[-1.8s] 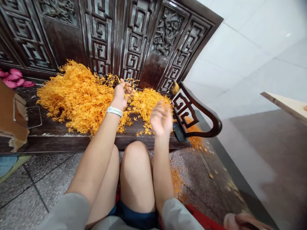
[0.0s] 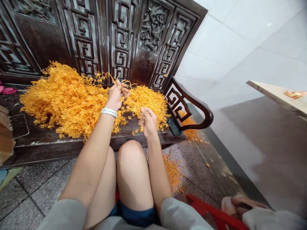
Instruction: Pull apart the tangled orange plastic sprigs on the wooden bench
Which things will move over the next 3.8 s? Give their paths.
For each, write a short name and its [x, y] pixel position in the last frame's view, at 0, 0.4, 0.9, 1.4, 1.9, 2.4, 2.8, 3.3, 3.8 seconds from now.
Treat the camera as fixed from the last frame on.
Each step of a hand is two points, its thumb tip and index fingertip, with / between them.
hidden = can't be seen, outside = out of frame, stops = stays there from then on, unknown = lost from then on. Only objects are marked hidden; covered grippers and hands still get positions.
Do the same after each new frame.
orange plastic sprig: [118, 84] [121, 88] [120, 87] [115, 88] [114, 87] [114, 84] [125, 87] [130, 87] [117, 73]
left hand: [119, 77]/[124, 85] [123, 81]/[127, 88] [123, 83]/[128, 88] [105, 81]/[116, 85] [110, 81]/[121, 86] [118, 78]/[124, 82] [140, 90]/[140, 89] [148, 98]/[144, 97] [129, 88]/[128, 88]
right hand: [142, 108]/[142, 108] [139, 109]/[139, 112] [132, 115]/[131, 120] [148, 116]/[141, 122] [143, 148]/[146, 144] [141, 108]/[139, 108] [140, 106]/[139, 108] [138, 108]/[138, 112] [120, 164]/[113, 164]

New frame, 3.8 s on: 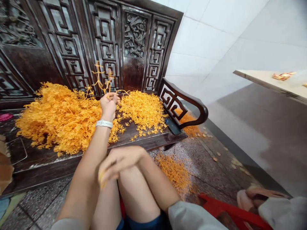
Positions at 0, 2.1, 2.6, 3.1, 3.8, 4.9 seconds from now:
orange plastic sprig: hidden hidden hidden [119, 119] [122, 105] [143, 89]
left hand: [121, 95]/[120, 96] [116, 121]/[115, 118] [119, 125]/[115, 122] [119, 119]/[117, 118] [115, 118]/[109, 106] [109, 134]/[98, 115]

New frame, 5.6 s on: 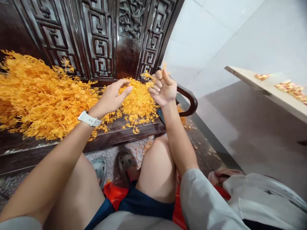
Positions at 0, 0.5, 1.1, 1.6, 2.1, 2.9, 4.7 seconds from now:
orange plastic sprig: [146, 86] [131, 96] [113, 96] [118, 91] [126, 96] [115, 85] [117, 91]
left hand: [129, 88]/[130, 84] [134, 93]/[125, 97] [113, 94]/[107, 99] [117, 93]/[119, 93] [127, 96]/[122, 99] [117, 85]/[116, 84] [122, 87]/[119, 92]
right hand: [165, 64]/[159, 76] [137, 78]/[137, 84] [136, 101]/[136, 101] [123, 83]/[124, 87] [137, 81]/[139, 85] [116, 85]/[118, 90] [134, 80]/[133, 80]

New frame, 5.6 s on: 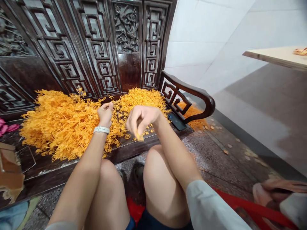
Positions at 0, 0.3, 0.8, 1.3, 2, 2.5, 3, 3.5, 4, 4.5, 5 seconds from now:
orange plastic sprig: [111, 104] [117, 102] [116, 104] [110, 105] [118, 104] [117, 103] [118, 104] [113, 106] [116, 102] [123, 100] [125, 100]
left hand: [112, 102]/[113, 104] [120, 99]/[118, 101] [117, 100]/[116, 101] [114, 103]/[112, 103] [120, 99]/[119, 100] [119, 97]/[117, 99] [125, 105]/[121, 103] [119, 105]/[116, 104] [119, 98]/[117, 102] [129, 104]/[125, 103] [128, 106]/[125, 106]
right hand: [134, 130]/[131, 128] [134, 94]/[131, 95] [119, 108]/[123, 109] [135, 145]/[132, 142] [120, 103]/[123, 104] [123, 103]/[124, 105] [121, 104]/[125, 109] [131, 128]/[131, 123] [122, 106]/[123, 107] [125, 105]/[127, 106] [126, 104]/[129, 105]

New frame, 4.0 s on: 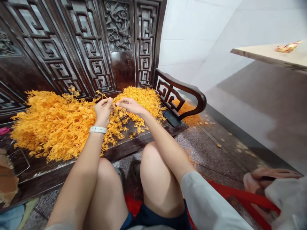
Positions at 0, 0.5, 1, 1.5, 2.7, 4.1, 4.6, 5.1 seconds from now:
orange plastic sprig: [109, 101] [117, 99] [119, 99] [117, 100] [107, 107] [110, 93] [107, 95] [107, 96]
left hand: [113, 97]/[111, 101] [123, 103]/[119, 102] [122, 105]/[119, 105] [119, 106]/[119, 105] [106, 102]/[105, 104] [120, 103]/[117, 100] [115, 104]/[112, 101] unknown
right hand: [116, 105]/[118, 106] [119, 104]/[121, 105] [120, 103]/[123, 104] [121, 103]/[123, 104] [119, 96]/[114, 101] [116, 95]/[119, 99] [114, 103]/[118, 106] [125, 100]/[125, 101]

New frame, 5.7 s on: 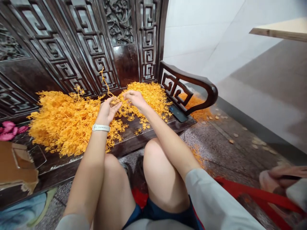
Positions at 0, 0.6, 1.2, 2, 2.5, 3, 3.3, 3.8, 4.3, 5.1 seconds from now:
orange plastic sprig: [110, 94] [111, 90] [118, 93] [108, 93] [96, 95] [90, 94] [98, 93] [92, 93] [92, 91] [109, 93]
left hand: [114, 96]/[113, 97] [109, 89]/[116, 95] [119, 97]/[117, 97] [109, 98]/[107, 98] [100, 97]/[99, 99] [94, 90]/[94, 95] [108, 92]/[101, 94] [104, 92]/[99, 94] [109, 97]/[103, 95] [128, 117]/[128, 120]
right hand: [124, 95]/[123, 95] [116, 101]/[119, 96] [118, 96]/[120, 91] [110, 100]/[112, 100] [125, 79]/[123, 83] [104, 94]/[109, 98] [106, 91]/[111, 96] [104, 93]/[105, 96] [107, 78]/[104, 87] [119, 89]/[112, 90]

